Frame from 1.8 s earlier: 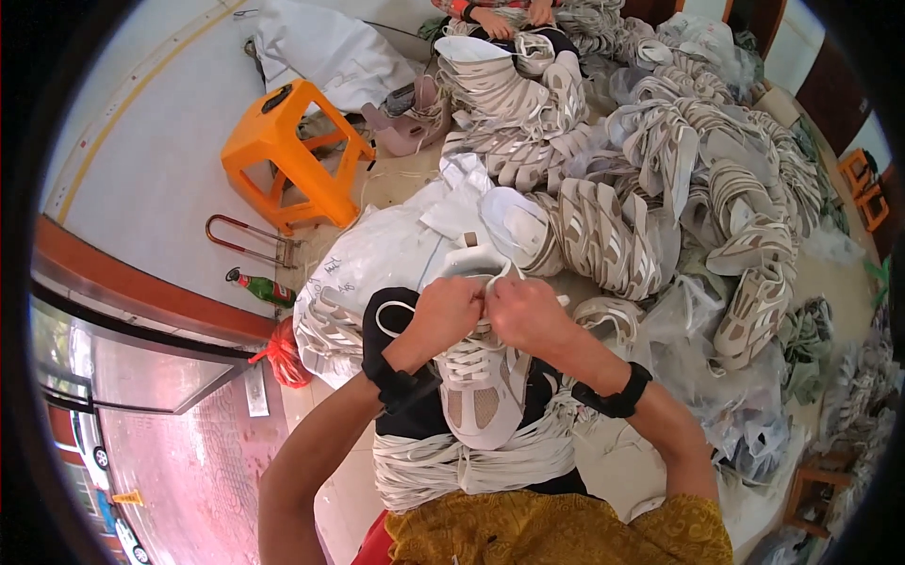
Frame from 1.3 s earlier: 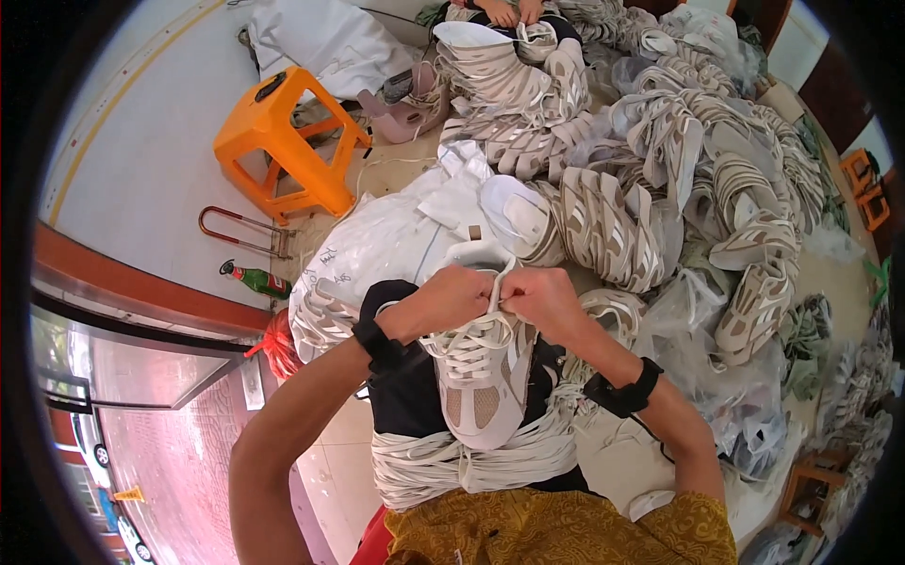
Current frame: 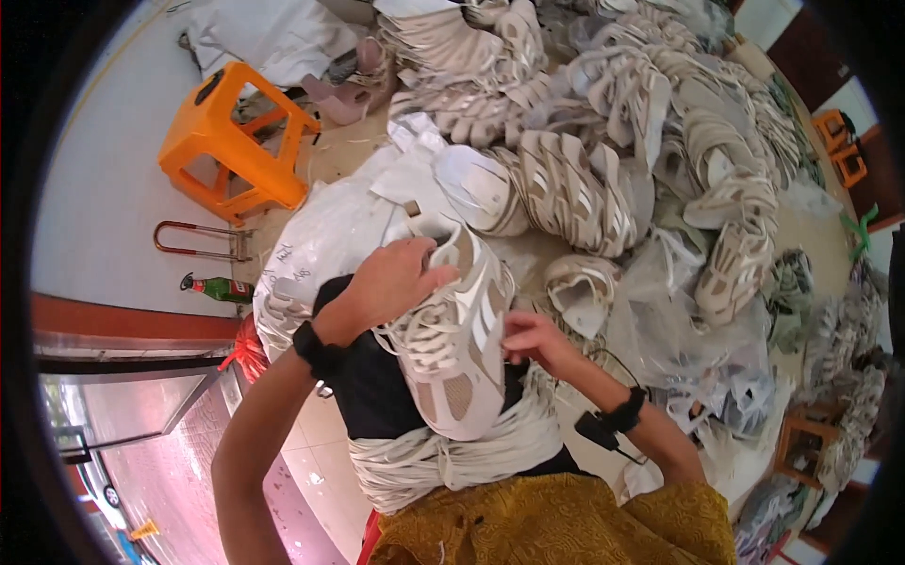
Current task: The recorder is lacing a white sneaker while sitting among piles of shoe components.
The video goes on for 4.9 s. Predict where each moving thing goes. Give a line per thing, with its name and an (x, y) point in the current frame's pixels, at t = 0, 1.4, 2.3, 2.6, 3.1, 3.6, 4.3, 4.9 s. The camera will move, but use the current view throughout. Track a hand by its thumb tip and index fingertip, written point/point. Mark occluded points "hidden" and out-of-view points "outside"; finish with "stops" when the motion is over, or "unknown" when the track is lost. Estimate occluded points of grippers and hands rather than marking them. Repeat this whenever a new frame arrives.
laced white and beige sneaker upper: (452, 332) (407, 317) (430, 457) (433, 448) (441, 450) (472, 465) (393, 382) (321, 281)
laced white and beige sneaker upper: hidden (487, 169) (388, 340) (438, 330) (453, 380) (467, 412) (335, 313) (320, 262)
left hand: (440, 273)/(428, 248) (416, 258)/(383, 268) (358, 315)/(327, 274) (372, 307)/(331, 256) (373, 341)/(362, 296) (435, 348)/(420, 292) (273, 259)/(232, 217) (280, 337)/(282, 343)
right hand: (508, 341)/(496, 332) (522, 101)/(509, 93) (364, 354)/(335, 326) (535, 283)/(533, 252) (547, 351)/(542, 288) (535, 399)/(540, 338) (509, 242)/(486, 177) (365, 262)/(359, 248)

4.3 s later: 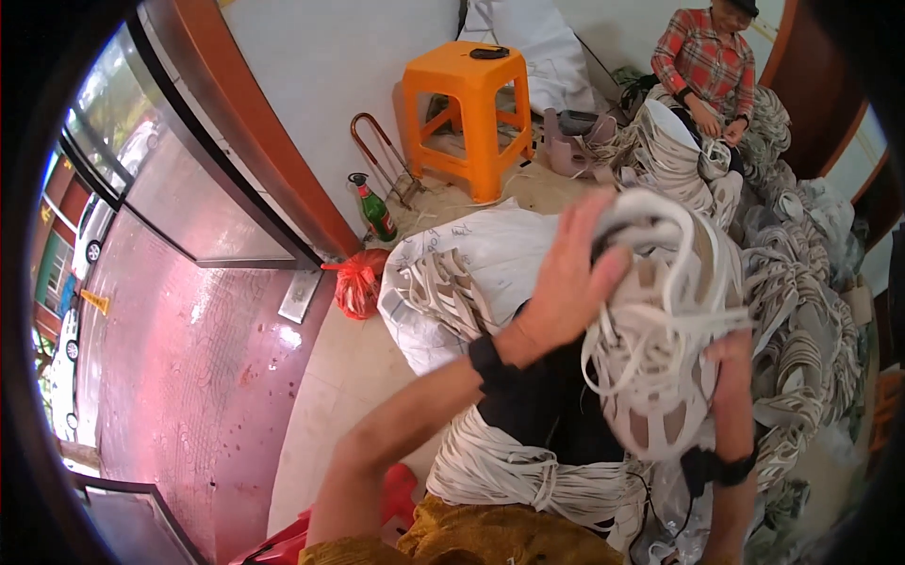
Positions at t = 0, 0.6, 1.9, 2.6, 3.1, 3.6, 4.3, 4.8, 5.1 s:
laced white and beige sneaker upper: (658, 388) (505, 276) (488, 287) (488, 287) hidden hidden hidden hidden hidden
laced white and beige sneaker upper: (662, 325) (518, 267) (457, 281) stops
white and beige sneaker upper with open eyelets: hidden hidden (725, 365) (731, 382) (816, 354) (859, 271) (718, 285) (638, 250) (650, 244)
thin white tie strap: hidden hidden hidden hidden hidden (850, 355) (698, 355) (636, 352) (683, 376)
left hand: (618, 254)/(606, 199) (413, 287)/(404, 292) (597, 266)/(610, 309) (753, 389)/(754, 453) (677, 344)/(665, 360) (677, 315)/(677, 344) (637, 176)/(657, 168) (591, 172)/(600, 159) (616, 163)/(616, 140)
right hand: (707, 351)/(707, 303) (537, 288)/(538, 275) (721, 352)/(730, 344) (760, 378)/(760, 367) (849, 329)/(854, 315) unknown

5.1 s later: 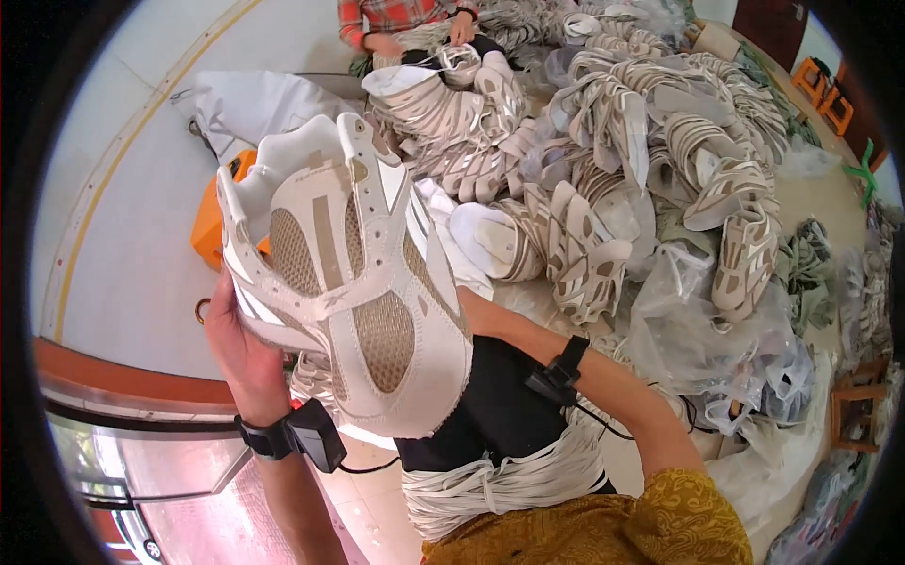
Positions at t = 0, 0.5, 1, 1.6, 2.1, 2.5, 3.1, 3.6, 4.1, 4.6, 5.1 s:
white and beige sneaker upper with open eyelets: (344, 275) (330, 228) (321, 266) (474, 362) (505, 374) (497, 383) (489, 386) stops
white shoelace: hidden hidden hidden hidden hidden hidden hidden hidden (529, 471) (526, 478) (634, 394)
thin white tie strap: (558, 290) (658, 255) (731, 228) (658, 228) stops
left hand: (245, 273)/(246, 241) (263, 240)/(247, 209) (255, 275)/(255, 253) (408, 346)/(404, 313) (459, 361)/(443, 330) (480, 387)/(446, 346) (476, 415)/(453, 370) (480, 483)/(482, 464) (507, 485)/(505, 476) (518, 490)/(509, 485) (491, 490)/(494, 492)
right hand: (434, 333)/(428, 321) (409, 290)/(404, 290) (818, 160)/(810, 149) (516, 301)/(508, 284) (532, 333)/(543, 299) (509, 354)/(516, 307) (483, 327)/(480, 299) (553, 470)/(551, 464) (556, 468)/(558, 460) (545, 473)/(541, 469) (795, 247)/(792, 236)

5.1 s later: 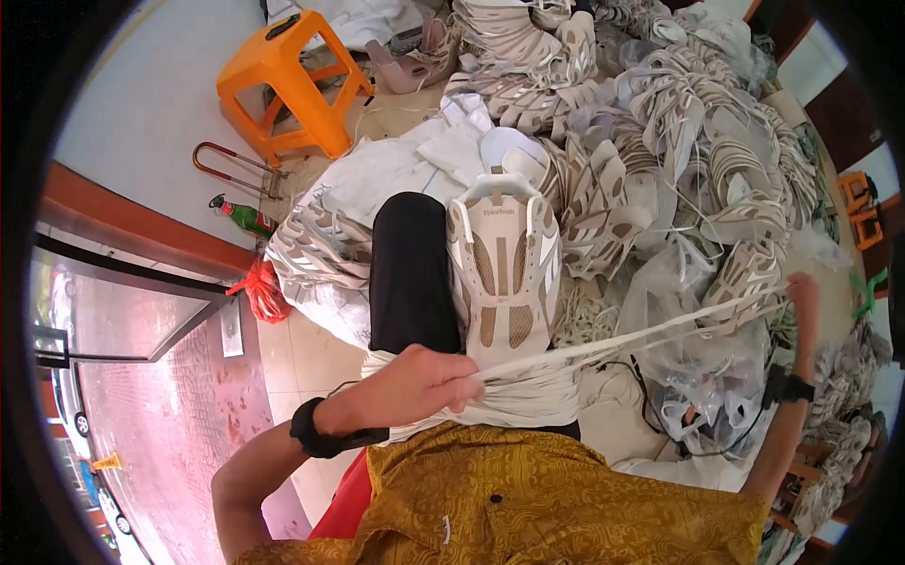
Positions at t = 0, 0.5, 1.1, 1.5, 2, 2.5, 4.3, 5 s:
white shoelace: (622, 339) (596, 303) (534, 290) (500, 328) (511, 307) (499, 289) (499, 303) (501, 291)
left hand: (476, 386)/(474, 393) (514, 351)/(512, 365) (489, 301)/(507, 320) (507, 307)/(529, 309) (501, 379)/(510, 339) (438, 248)/(459, 245) (489, 337)/(495, 308) (481, 303)/(479, 296)
right hand: (788, 279)/(788, 269) (677, 282)/(671, 284) (581, 324)/(573, 302) (524, 351)/(512, 341) (517, 297)/(521, 292) (520, 293)/(523, 289) (519, 290)/(520, 290) (514, 292)/(511, 282)

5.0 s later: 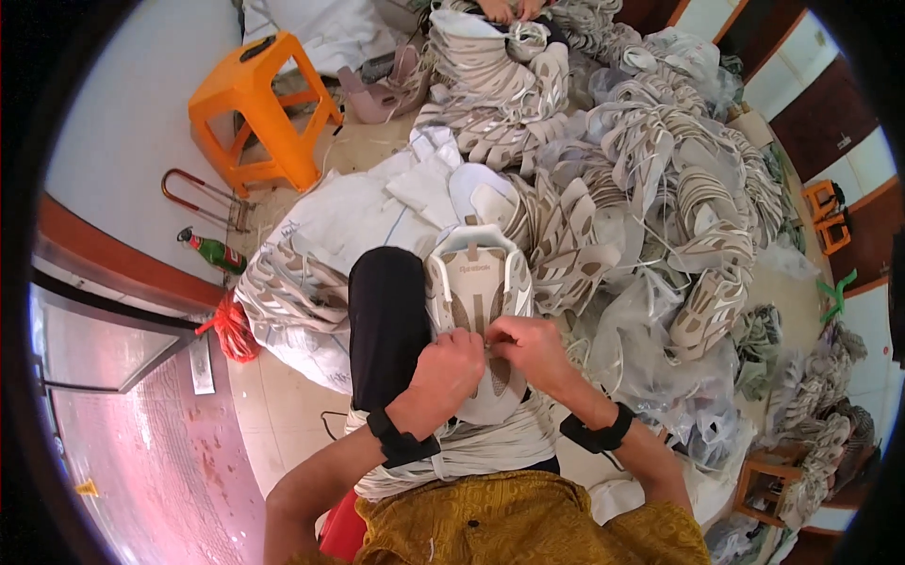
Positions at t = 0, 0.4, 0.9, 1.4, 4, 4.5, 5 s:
white shoelace: (486, 345) (481, 350) (477, 350) (443, 353) hidden outside outside
left hand: (466, 355)/(464, 349) (468, 352)/(463, 345) (471, 356)/(466, 348) (425, 357)/(413, 361) unknown
right hand: (499, 345)/(497, 336) (484, 347)/(486, 337) stops

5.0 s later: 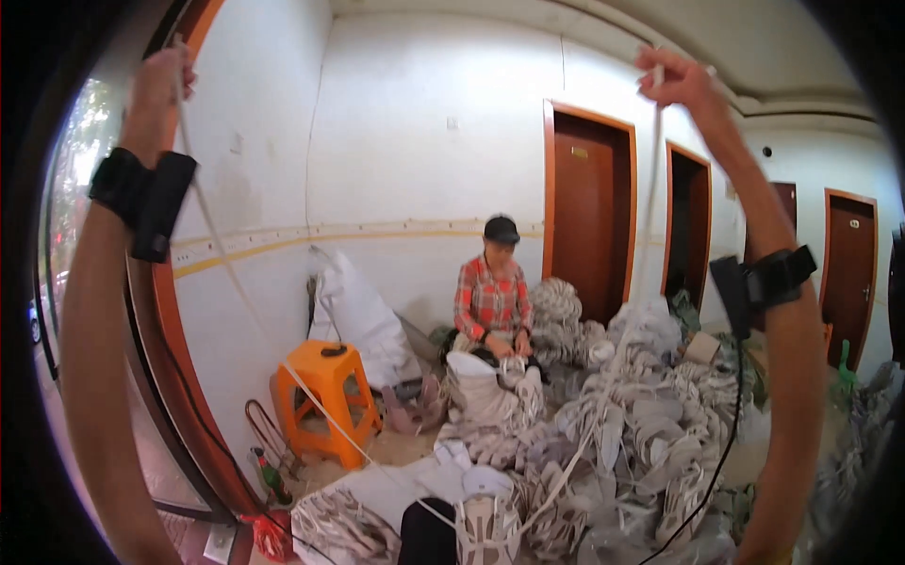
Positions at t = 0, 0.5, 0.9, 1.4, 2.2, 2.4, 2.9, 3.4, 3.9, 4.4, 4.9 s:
white shoelace: (488, 541) (478, 531) (479, 540) (475, 550) (476, 546) (476, 546) (472, 552) (476, 550) (484, 545) (487, 542) (497, 552)
left hand: (188, 48)/(197, 54) (227, 354)/(231, 339) (455, 530)/(456, 533) (465, 550)/(465, 552) (467, 549)/(467, 539) (464, 549)/(465, 535) (464, 555)/(459, 546) (467, 551)/(464, 545) (470, 551)/(466, 542) (487, 523)/(486, 530) (495, 541)/(488, 548)

